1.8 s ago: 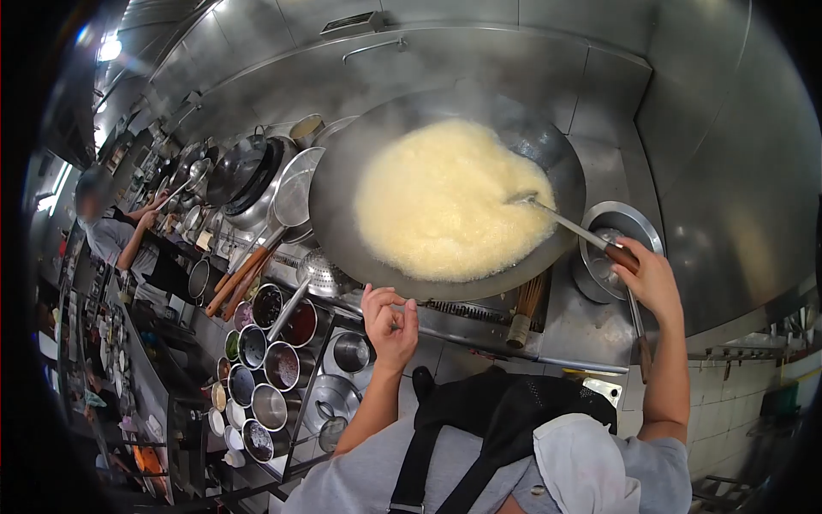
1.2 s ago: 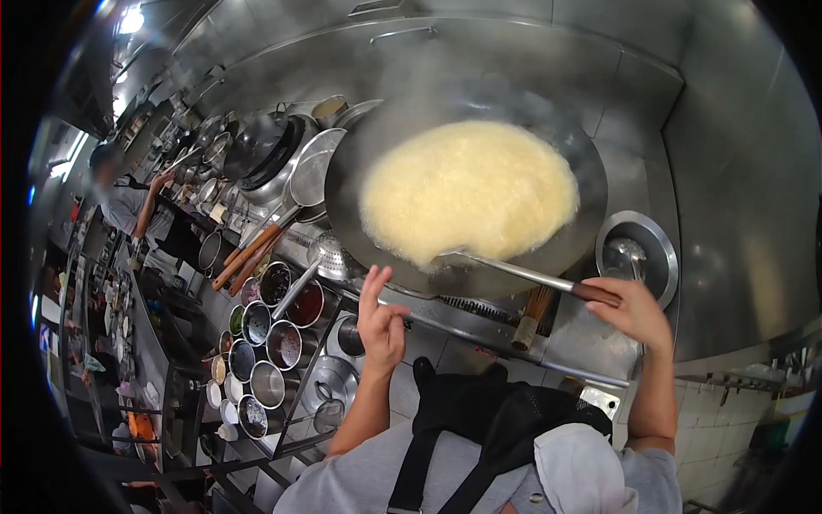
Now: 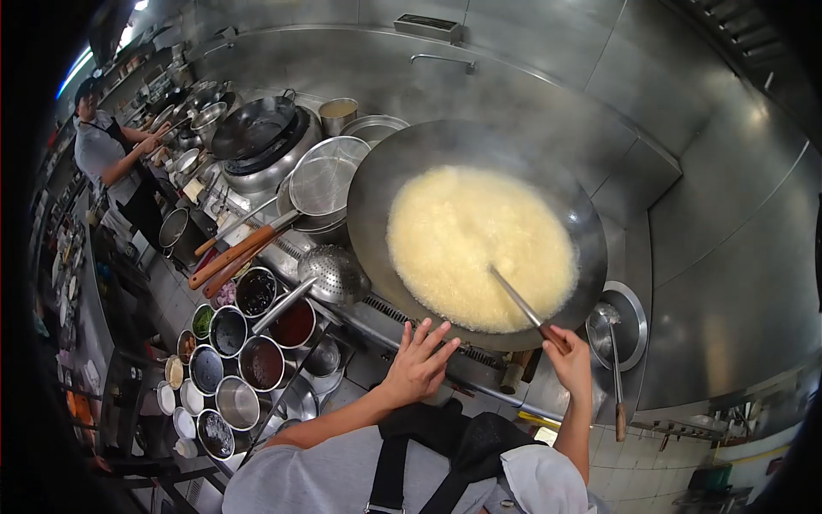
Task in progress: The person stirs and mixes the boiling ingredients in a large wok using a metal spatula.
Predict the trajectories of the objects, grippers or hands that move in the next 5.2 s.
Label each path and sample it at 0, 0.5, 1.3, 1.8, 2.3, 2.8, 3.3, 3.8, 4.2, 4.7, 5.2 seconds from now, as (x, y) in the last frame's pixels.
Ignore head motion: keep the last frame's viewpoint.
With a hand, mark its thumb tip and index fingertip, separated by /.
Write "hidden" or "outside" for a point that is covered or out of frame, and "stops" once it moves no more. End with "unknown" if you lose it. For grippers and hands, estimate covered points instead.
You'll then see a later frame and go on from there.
metal spatula with wooden handle: (521, 305) (534, 345) (556, 247) (558, 260) (598, 329) (503, 309) (506, 231) (494, 287) (519, 337) (565, 300) (533, 233)
right hand: (546, 340)/(552, 326) (582, 400)/(587, 380) (580, 280)/(586, 264) (584, 290)/(588, 276) (626, 364)/(629, 346) (538, 348)/(538, 326) (522, 263)/(527, 251) (524, 327)/(526, 310) (563, 387)/(565, 365) (586, 334)/(592, 316) (552, 268)/(557, 250)

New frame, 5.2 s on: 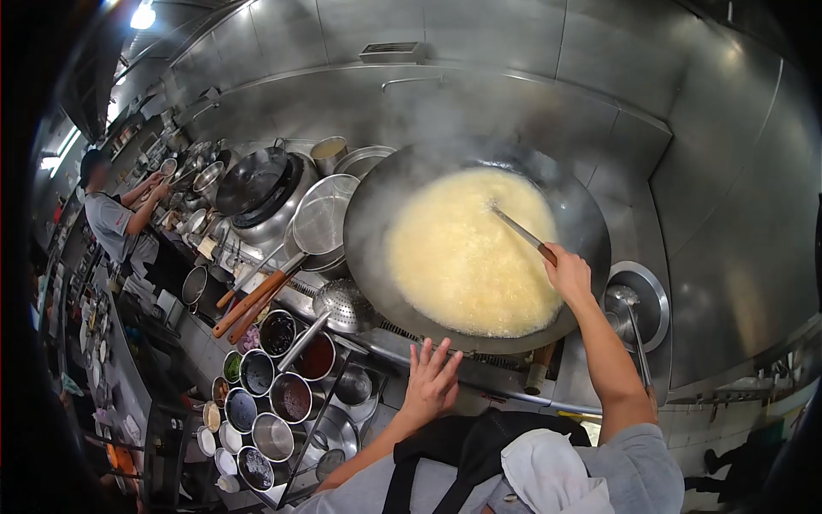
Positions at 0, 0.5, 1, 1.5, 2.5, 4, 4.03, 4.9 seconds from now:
metal spatula with wooden handle: (521, 231) (539, 280) (584, 334) (514, 322) (527, 286) (564, 256) (561, 253) (600, 268)
right hand: (547, 261)/(550, 243) (572, 312)/(573, 292) (629, 373)/(630, 347) (565, 354)/(561, 333) (553, 315)/(557, 299) (596, 284)/(595, 265) (591, 280)/(591, 261) (636, 292)/(636, 275)

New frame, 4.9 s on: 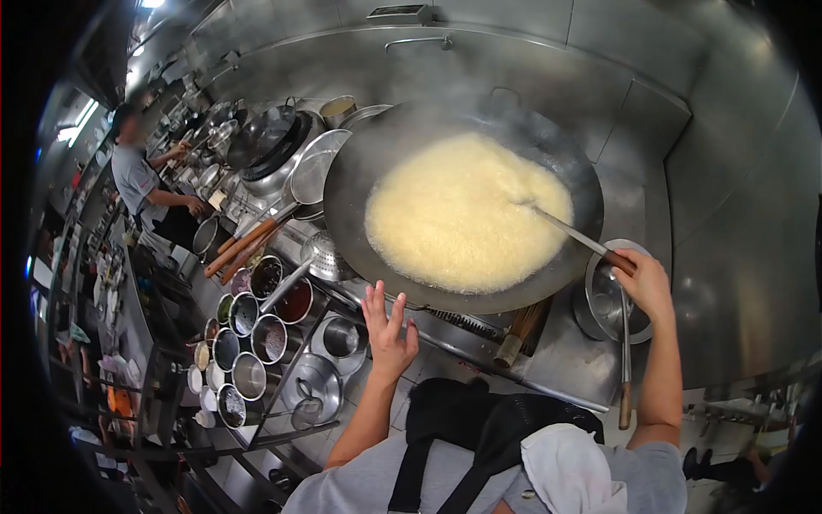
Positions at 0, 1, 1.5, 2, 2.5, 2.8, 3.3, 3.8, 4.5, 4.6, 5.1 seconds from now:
metal spatula with wooden handle: (575, 234) (429, 238) (441, 199) (431, 258) (480, 307) (541, 279) (532, 199) (524, 197) (566, 293) (550, 309) (432, 254)
left hand: (407, 320)/(404, 289) (389, 325)/(395, 298) (381, 327)/(392, 299) (386, 331)/(395, 306) (392, 329)/(404, 308) (395, 328)/(406, 305) (405, 324)/(408, 294) (406, 327)/(406, 294) (371, 312)/(367, 294) (376, 319)/(374, 306) (376, 327)/(382, 306)
right hand: (615, 268)/(619, 248) (463, 275)/(471, 259) (464, 233)/(474, 219) (453, 303)/(468, 284) (522, 374)/(536, 347) (581, 335)/(591, 309) (566, 229)/(565, 209) (554, 219)/(557, 204) (615, 340)/(621, 314) (602, 358)/(608, 329) (473, 288)/(479, 270)

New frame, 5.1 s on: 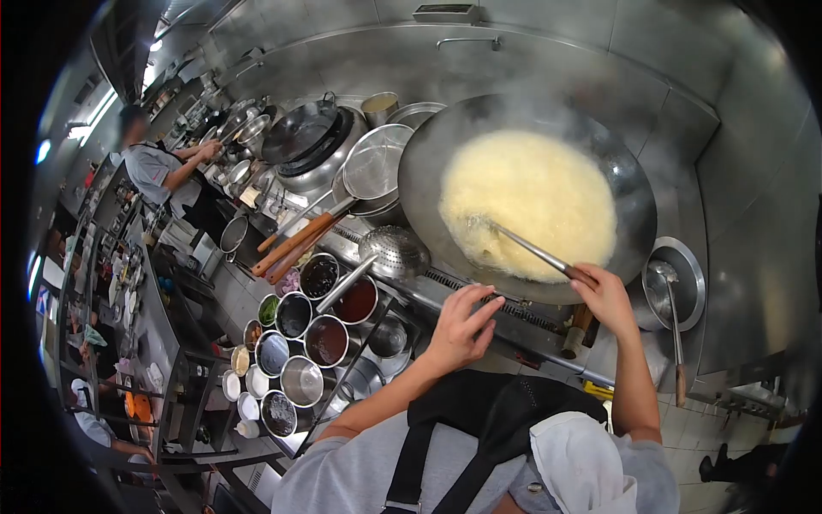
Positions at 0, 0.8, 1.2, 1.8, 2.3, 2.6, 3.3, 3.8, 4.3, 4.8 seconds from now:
metal spatula with wooden handle: (534, 249) (568, 232) (566, 281) (653, 283) (606, 203) (591, 185) (650, 261) (592, 276) (544, 188) (570, 215)
left hand: (488, 322)/(501, 300) (498, 332)/(508, 297) (504, 333)/(510, 294) (505, 329)/(511, 292) stops
right hand: (576, 280)/(577, 264) (588, 262)/(591, 249) (598, 323)/(602, 304) (674, 318)/(682, 302) (623, 230)/(630, 219) (612, 211)/(614, 200) (675, 297)/(679, 279) (634, 306)/(633, 286) (570, 212)/(572, 201) (593, 237)/(596, 227)

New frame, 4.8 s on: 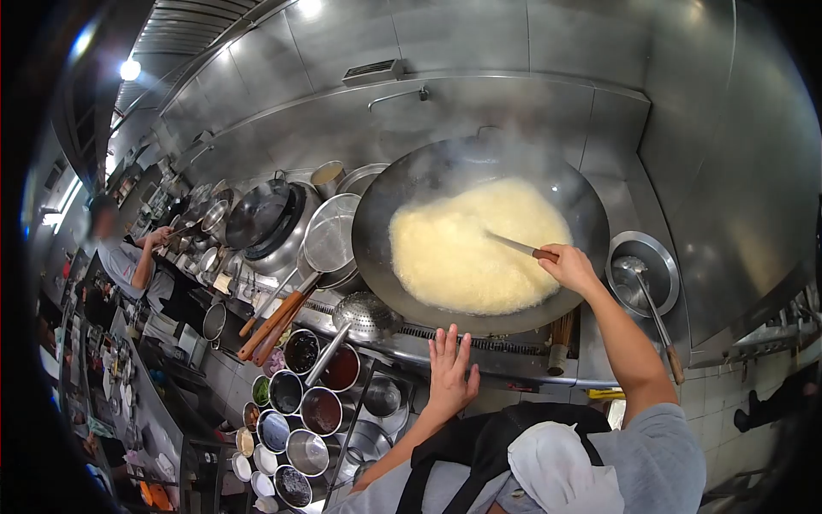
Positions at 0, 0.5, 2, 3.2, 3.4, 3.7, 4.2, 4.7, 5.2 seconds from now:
metal spatula with wooden handle: (515, 245) (517, 302) (515, 200) (573, 303) (528, 298) (477, 259) (502, 234) (504, 291) (568, 312)
right hand: (542, 259)/(543, 248) (570, 325)/(567, 310) (547, 214)/(546, 201) (630, 318)/(627, 298) (578, 312)/(576, 297) (512, 273)/(516, 261) (526, 251)/(530, 237) (545, 316)/(549, 301) (627, 335)/(626, 315)

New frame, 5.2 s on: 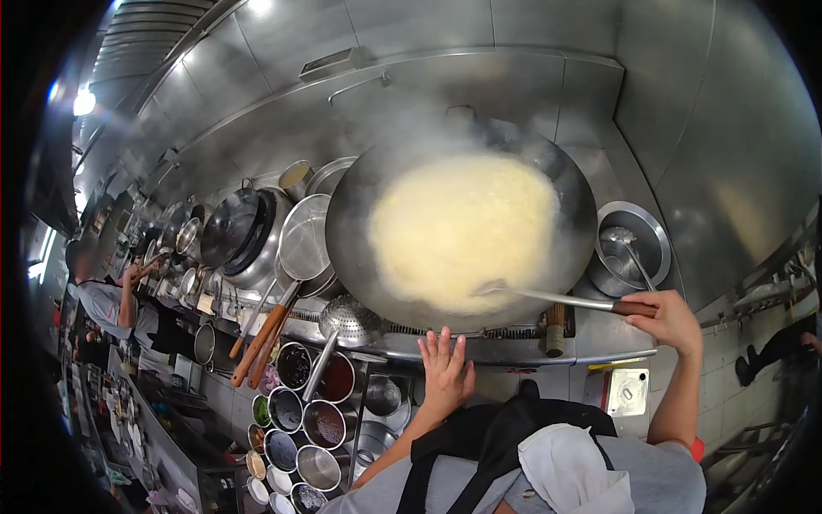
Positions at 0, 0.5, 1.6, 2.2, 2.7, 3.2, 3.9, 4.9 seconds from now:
metal spatula with wooden handle: (565, 299) (580, 221) (600, 228) (552, 289) (470, 223) (515, 240) (533, 303) (511, 189)
right hand: (629, 318)/(626, 296) (615, 239)/(615, 221) (639, 247)/(638, 228) (613, 296)/(604, 276) (499, 239)/(499, 223) (543, 258)/(546, 243) (599, 323)/(595, 302) (545, 201)/(540, 185)

